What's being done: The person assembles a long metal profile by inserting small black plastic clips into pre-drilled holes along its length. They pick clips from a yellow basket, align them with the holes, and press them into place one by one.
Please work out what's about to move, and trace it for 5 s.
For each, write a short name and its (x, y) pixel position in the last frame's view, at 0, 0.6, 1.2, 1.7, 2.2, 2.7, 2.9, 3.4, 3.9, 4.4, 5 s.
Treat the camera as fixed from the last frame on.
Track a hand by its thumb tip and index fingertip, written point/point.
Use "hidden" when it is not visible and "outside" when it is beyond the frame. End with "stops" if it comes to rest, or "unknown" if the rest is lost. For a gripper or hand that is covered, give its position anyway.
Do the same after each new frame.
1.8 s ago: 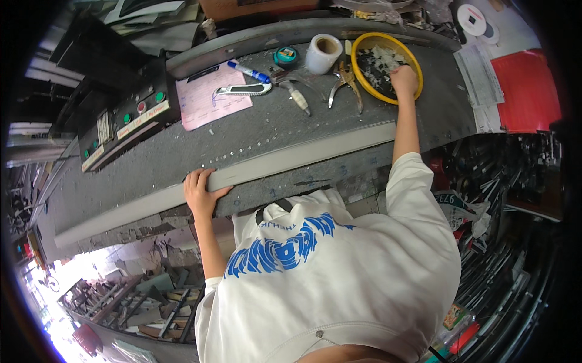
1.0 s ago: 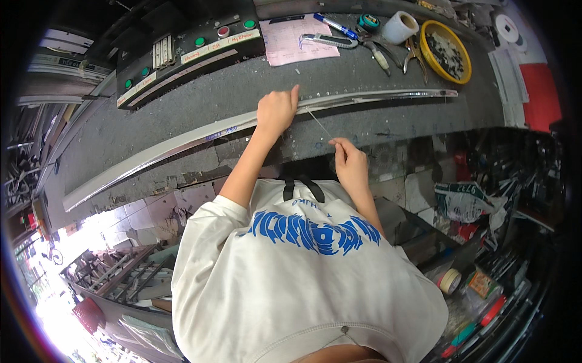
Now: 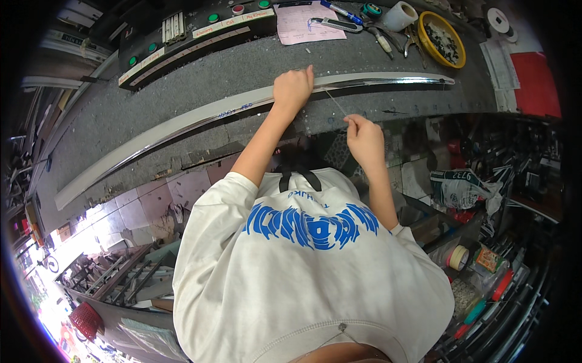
long grey metal profile: (253, 99) (249, 99) (235, 109) (251, 108) stops
thin grey cord: (337, 103) (329, 106) (316, 105) hidden hidden hidden hidden hidden (278, 171) (300, 163) (315, 147)
left hand: (312, 69)/(301, 82) (312, 74)/(303, 83) (307, 92)/(304, 86) (298, 114)/(299, 98) (93, 223)/(92, 226) (92, 215)/(94, 219) (97, 225)/(101, 230) (130, 210)/(134, 189) (90, 198)/(99, 201) (79, 179)/(89, 172) (78, 160)/(85, 159)
right hand: (351, 120)/(347, 117) (335, 135)/(338, 134) (323, 107)/(322, 108) (326, 102)/(325, 107) (338, 91)/(338, 98) (323, 88)/(323, 95) (323, 87)/(323, 95) (274, 116)/(267, 113) (390, 133)/(389, 132) (455, 139)/(450, 128) (440, 149)/(442, 147)

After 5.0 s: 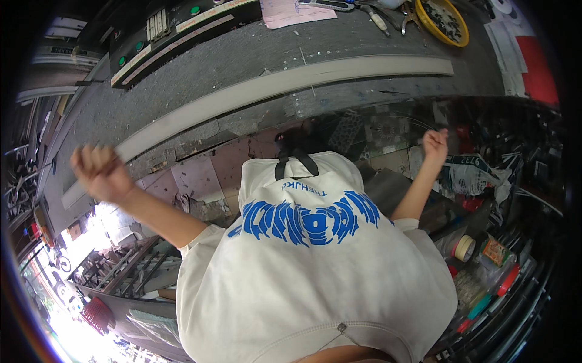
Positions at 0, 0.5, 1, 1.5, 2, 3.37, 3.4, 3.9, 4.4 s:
thin grey cord: (302, 132) (314, 123) (289, 141) (310, 136) (333, 131) (394, 107) (398, 104) (443, 57) (429, 39)
left hand: (74, 163)/(79, 161) (317, 83)/(326, 96) (84, 150)/(88, 151) (198, 89)/(211, 90) (334, 106)/(343, 125) (391, 118)/(375, 131) (398, 114)/(382, 127) (447, 56)/(443, 55) (431, 29)/(428, 30)
right hand: (445, 132)/(447, 130) (310, 148)/(298, 138) (459, 159)/(460, 158) (348, 126)/(349, 134) (330, 141)/(318, 147) (416, 84)/(398, 82) (427, 81)/(408, 79) (444, 61)/(437, 67) (431, 42)/(423, 42)

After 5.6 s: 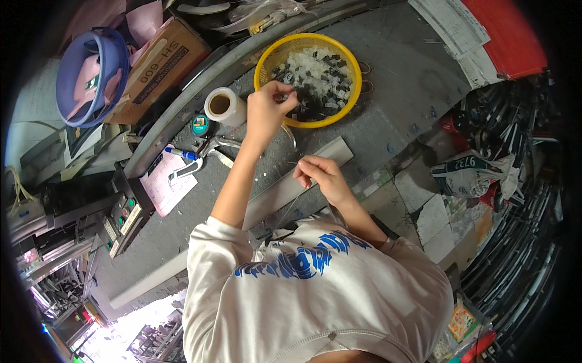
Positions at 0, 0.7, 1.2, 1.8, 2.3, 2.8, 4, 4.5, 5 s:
thin grey cord: (293, 162) (218, 245) (197, 277) (201, 263) (204, 255) (214, 247) (221, 249) (201, 271) (216, 240)
small black plastic clip: (298, 93) (216, 240) (196, 268) (196, 272) hidden hidden hidden hidden hidden
left hand: (293, 96)/(289, 92) (208, 245)/(219, 234) (193, 273)/(195, 264) (195, 275)/(196, 268) (202, 260)/(203, 254) (213, 253)/(215, 250) (223, 255)/(220, 249) (175, 294)/(172, 296) (205, 224)/(202, 225)
right hand: (301, 163)/(297, 178) (221, 248)/(223, 247) (199, 280)/(202, 278) (196, 280)/(199, 275) (208, 256)/(208, 257) (219, 250)/(221, 249) (223, 251)/(226, 248) (223, 251)/(226, 247) (217, 244)/(221, 242)

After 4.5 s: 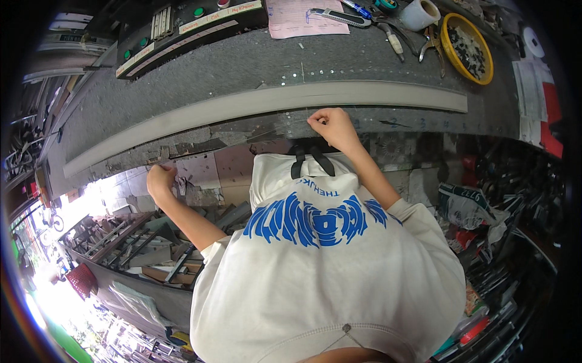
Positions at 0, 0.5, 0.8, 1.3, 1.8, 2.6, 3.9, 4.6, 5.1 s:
thin grey cord: (247, 139) (306, 105) hidden hidden hidden hidden hidden hidden hidden
left hand: (174, 164)/(165, 167) (309, 80)/(295, 82) (304, 64)/(296, 68) (304, 69)/(300, 75) (313, 78)/(303, 82) (150, 65)/(165, 67) (299, 63)/(303, 69) (319, 49)/(323, 47) (318, 46)/(321, 41)
right hand: (310, 121)/(311, 120) (307, 109)/(308, 112) (317, 118)/(319, 110) (299, 55)/(296, 59) outside (470, 54)/(470, 57) (464, 42)/(467, 43) (465, 28)/(460, 26) (330, 42)/(322, 36)

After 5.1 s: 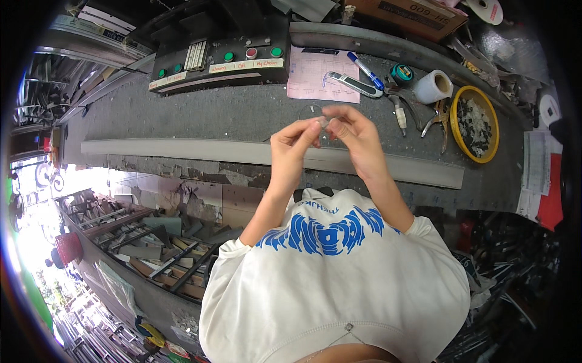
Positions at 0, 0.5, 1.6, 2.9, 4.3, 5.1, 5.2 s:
thin grey cord: hidden (314, 123) hidden hidden (321, 128) stops
small translucent plastic clip: (325, 122) (299, 120) (315, 129) (322, 134) hidden hidden hidden
left hand: (318, 125)/(323, 118) (287, 118)/(296, 116) (304, 129)/(315, 122) (317, 147)/(318, 134) (316, 129)/(325, 129) (303, 129)/(306, 125) (303, 130)/(304, 125)
right hand: (329, 123)/(326, 113) (325, 130)/(320, 127) (320, 138)/(321, 139) (328, 131)/(320, 137) (327, 136)/(325, 124) (340, 139)/(338, 136) (340, 142)/(338, 137)

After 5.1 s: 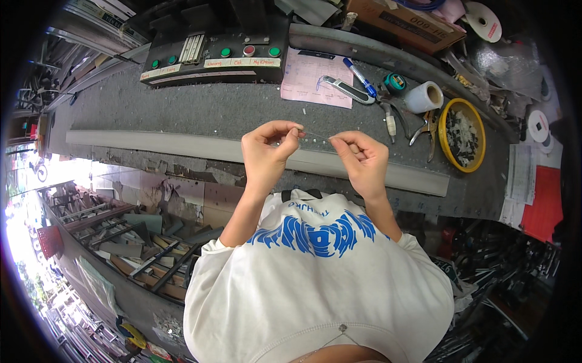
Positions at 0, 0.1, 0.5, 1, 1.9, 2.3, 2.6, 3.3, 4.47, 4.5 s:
thin grey cord: (316, 136) (316, 135) (320, 131) (324, 152) (319, 140) (313, 138) (316, 143) (315, 140) (319, 143) (319, 144)
left hand: (297, 130)/(300, 127) (298, 131)/(298, 126) (314, 136)/(316, 127) (312, 157)/(317, 149) (318, 137)/(316, 139) (307, 129)/(307, 132) (308, 130)/(307, 132) (319, 137)/(316, 118) (316, 143)/(318, 140) (316, 142)/(317, 139)
right hand: (333, 142)/(331, 139) (333, 145)/(332, 140) (320, 140)/(319, 134) (330, 140)/(330, 150) (324, 147)/(320, 142) (326, 147)/(321, 144) (329, 152)/(324, 148) (321, 145)/(320, 137) (322, 146)/(319, 148) (322, 146)/(318, 148)

